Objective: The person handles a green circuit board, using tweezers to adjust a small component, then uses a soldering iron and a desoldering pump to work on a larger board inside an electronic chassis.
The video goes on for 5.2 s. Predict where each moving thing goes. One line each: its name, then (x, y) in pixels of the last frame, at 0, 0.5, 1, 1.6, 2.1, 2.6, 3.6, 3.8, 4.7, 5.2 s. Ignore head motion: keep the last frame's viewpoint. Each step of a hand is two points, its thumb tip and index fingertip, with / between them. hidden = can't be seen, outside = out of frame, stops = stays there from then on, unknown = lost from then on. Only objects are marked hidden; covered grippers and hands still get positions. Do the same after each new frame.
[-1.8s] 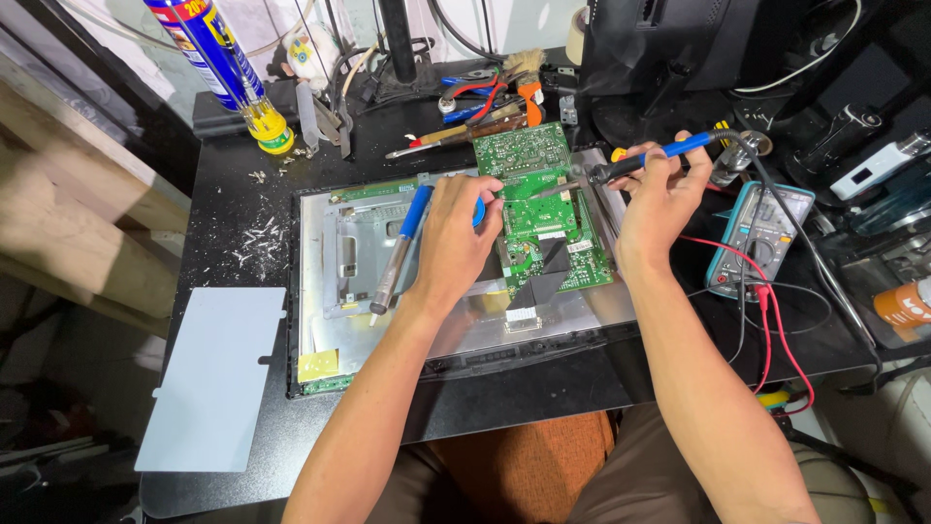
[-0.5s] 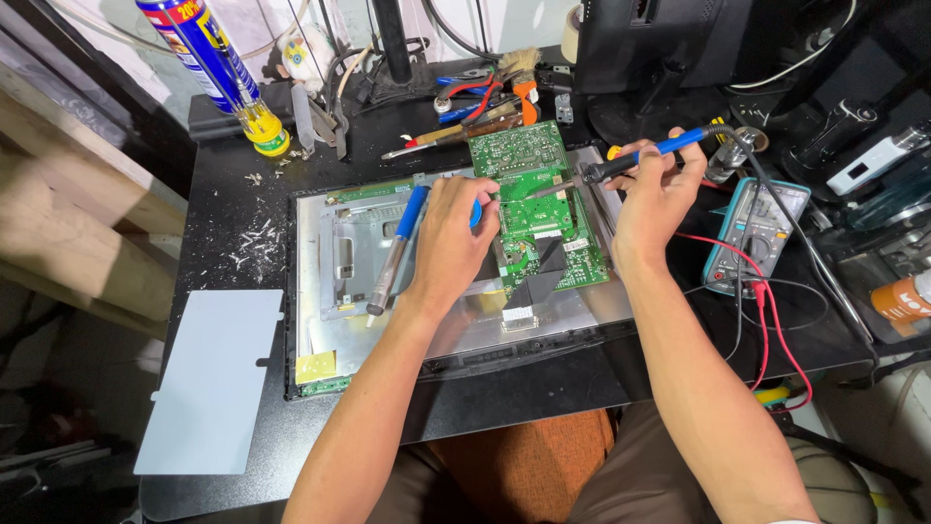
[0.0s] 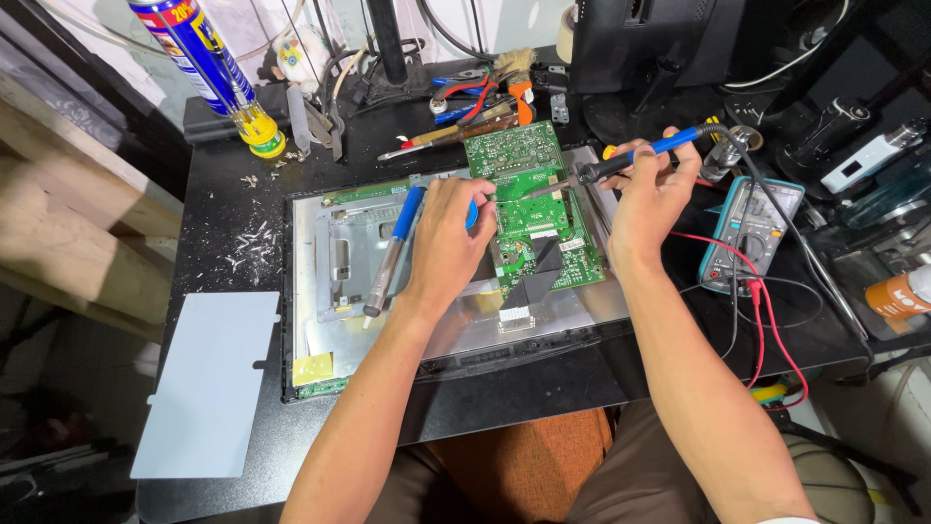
blue soldering iron: (628, 159) (627, 159) (629, 158) (629, 159) (629, 159) (619, 153) (622, 147) (624, 139) (623, 159) (619, 158)
blue and silver desoldering pump: (394, 249) (394, 249) (394, 249) (394, 249) (394, 249) (394, 249) (386, 227) (383, 238) (400, 125) (403, 146)
small blue solder wire spool: (471, 215) (473, 215) (473, 216) (474, 216) (474, 216) (463, 227) (444, 246) stops
left hand: (491, 208)/(487, 189) (492, 210)/(488, 189) (492, 211)/(489, 189) (491, 212)/(490, 190) (492, 211)/(489, 190) (449, 238)/(454, 196) (416, 243)/(389, 205) (401, 248)/(386, 215) (371, 114)/(401, 88) (372, 137)/(389, 117)
right hand: (646, 148)/(668, 130) (646, 148)/(669, 128) (645, 147)/(668, 129) (647, 147)/(669, 128) (645, 147)/(669, 128) (648, 143)/(674, 126) (650, 135)/(677, 119) (656, 125)/(680, 106) (641, 146)/(668, 121) (640, 144)/(665, 122)

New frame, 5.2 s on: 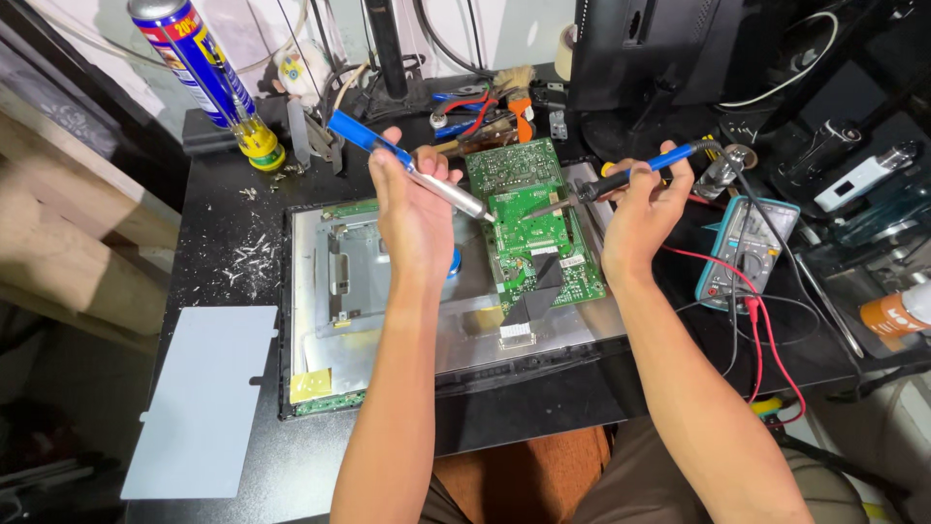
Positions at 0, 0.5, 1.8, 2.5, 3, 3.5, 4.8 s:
blue and silver desoldering pump: (412, 166) (420, 179) (429, 196) (433, 196) (437, 197) (443, 198) (461, 201)
left hand: (380, 156)/(397, 136) (398, 170)/(408, 157) (412, 188)/(414, 168) (425, 191)/(424, 171) (430, 193)/(428, 171) (439, 195)/(435, 173) (473, 201)/(461, 179)

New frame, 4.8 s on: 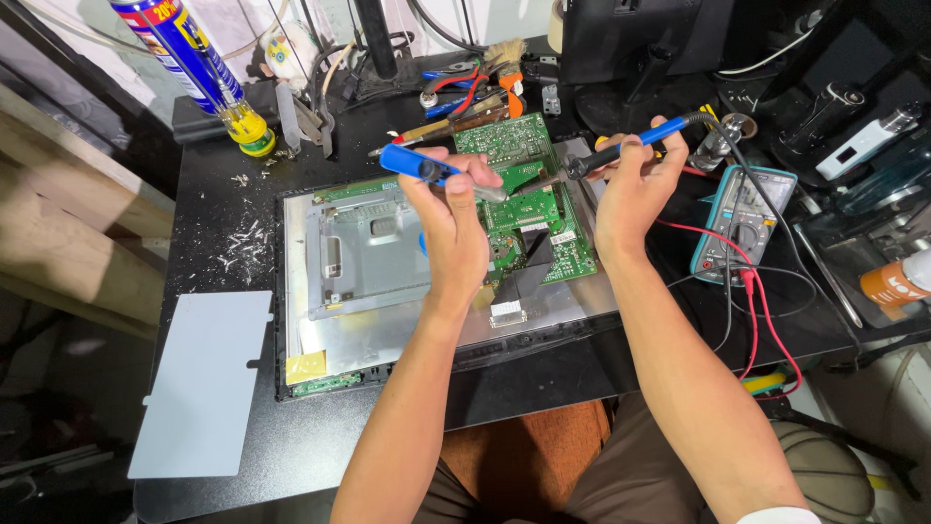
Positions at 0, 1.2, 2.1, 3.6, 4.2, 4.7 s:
blue soldering iron: (611, 154) (625, 150) (636, 125) (615, 159) stops
blue and silver desoldering pump: (442, 175) (306, 170) (123, 236) (406, 169) (414, 175) (425, 176)
left hand: (458, 175)/(447, 154) (209, 180)/(307, 174) (29, 231)/(126, 235) (391, 158)/(384, 141) (408, 168)/(400, 149) (425, 167)/(412, 145)
right hand: (632, 140)/(655, 118) (655, 137)/(684, 117) (641, 126)/(642, 126) (637, 144)/(664, 126) stops

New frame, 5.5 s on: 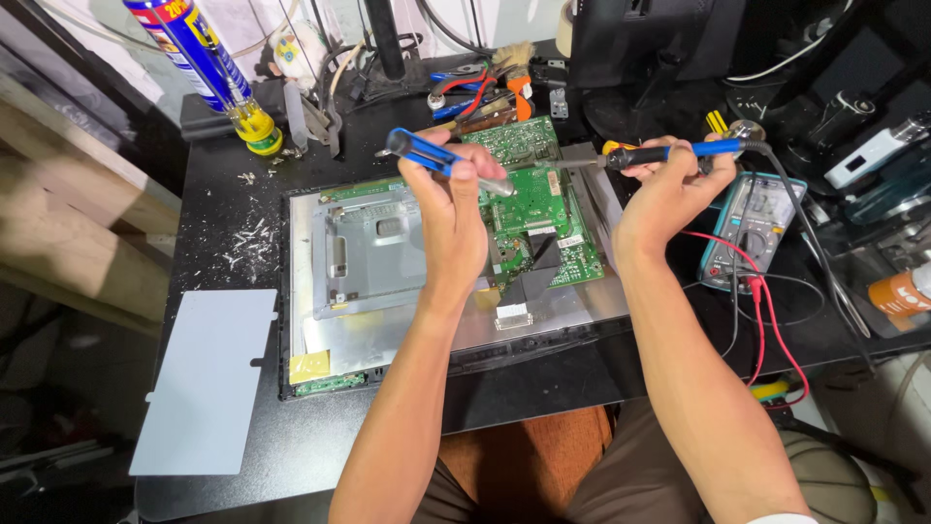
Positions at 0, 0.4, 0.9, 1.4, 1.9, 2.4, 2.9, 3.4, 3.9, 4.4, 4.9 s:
blue soldering iron: (647, 154) (646, 152) (648, 144) (622, 99) (537, 127) (563, 106) outside outside outside outside outside
blue and silver desoldering pump: (455, 166) (374, 162) (231, 185) (171, 190) (332, 226) (448, 198) (402, 126) (379, 111) (381, 107) (389, 112) (397, 117)
small green circuit board with ribbon cable: (528, 198) (528, 198) (528, 198) (528, 198) (529, 201) (533, 171) (505, 58) (468, 8) outside (489, 3) (506, 4)
left hand: (466, 160)/(448, 135) (282, 164)/(368, 152) (151, 165)/(230, 177) (152, 180)/(195, 181) (354, 212)/(320, 187) (473, 168)/(477, 158) (444, 86)/(439, 63) (412, 60)/(397, 38) (415, 54)/(401, 32) (431, 57)/(414, 32) (446, 62)/(429, 38)
right hand: (683, 144)/(709, 134) (678, 141)/(706, 127) (672, 135)/(696, 123) (658, 112)/(650, 99) (519, 242)/(542, 172) (513, 220)/(552, 157) (470, 125)/(556, 21) (443, 97)/outside (471, 57)/outside (486, 30)/outside (486, 35)/outside

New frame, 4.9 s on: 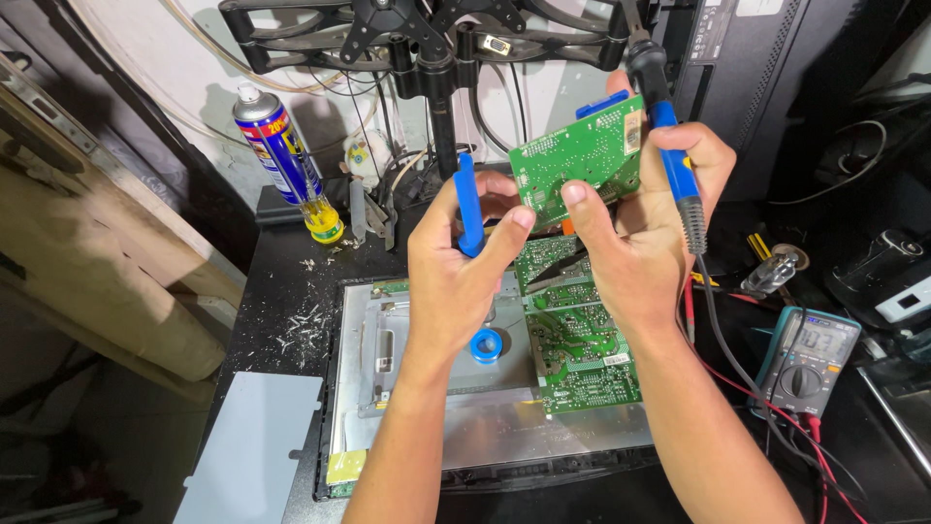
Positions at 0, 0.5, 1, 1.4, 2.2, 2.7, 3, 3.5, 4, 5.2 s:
blue soldering iron: (658, 96) (645, 108) (644, 109) (648, 108) (636, 96) (607, 106) (586, 116) (558, 138) stops
blue and silver desoldering pump: (476, 250) (481, 257) (485, 261) (489, 263) (483, 260) (494, 263) (493, 263) (491, 264) (486, 261) (464, 247)
small green circuit board with ribbon cable: (577, 163) (579, 167) (588, 166) (591, 167) (569, 172) (565, 183) (549, 195) (533, 207) (537, 206) (522, 200)
left hand: (525, 212)/(511, 189) (531, 222)/(517, 197) (540, 226)/(525, 201) (543, 227)/(530, 202) (538, 236)/(530, 187) (552, 244)/(544, 188) (518, 242)/(539, 205) (512, 245)/(533, 211) (515, 223)/(522, 200) (507, 210)/(494, 195)
right hand: (560, 191)/(615, 109) (569, 194)/(600, 118) (576, 183)/(656, 136) (570, 189)/(625, 115) (536, 266)/(604, 107) (546, 282)/(620, 147) (540, 276)/(599, 166) (524, 283)/(569, 181) (533, 283)/(573, 178) (515, 271)/(569, 180)

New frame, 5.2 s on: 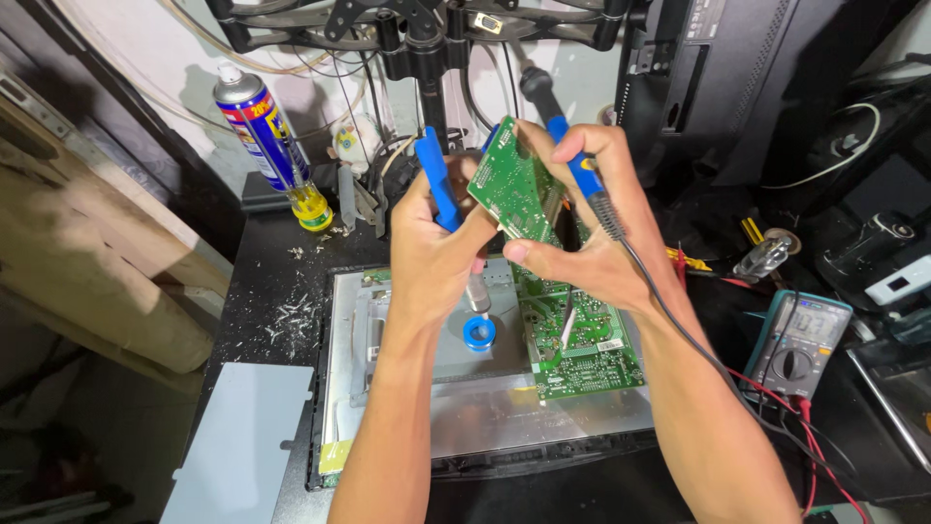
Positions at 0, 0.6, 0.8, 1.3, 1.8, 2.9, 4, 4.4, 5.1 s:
blue soldering iron: (553, 116) (553, 121) (559, 115) (565, 114) (561, 119) (596, 123) (771, 191) (775, 217) (812, 209)
blue and silver desoldering pump: (454, 233) (459, 237) (460, 238) (461, 237) (459, 239) (514, 253) (472, 323) (489, 318) (489, 318)
small green circuit board with ribbon cable: (514, 183) (516, 190) (516, 186) (519, 185) (520, 189) (545, 177) (711, 205) (751, 206) (793, 205)
left hand: (498, 193)/(485, 178) (499, 199)/(485, 195) (497, 199)/(487, 190) (498, 198)/(487, 183) (500, 202)/(486, 175) (535, 205)/(538, 164) (496, 270)/(467, 258) (652, 298)/(652, 287) (659, 299)/(656, 263)
right hand: (507, 258)/(563, 161) (510, 260)/(559, 163) (510, 258)/(563, 160) (507, 259)/(566, 166) (510, 264)/(568, 163) (528, 259)/(600, 170) (672, 242)/(744, 235) (779, 239)/(766, 210) (829, 235)/(792, 202)

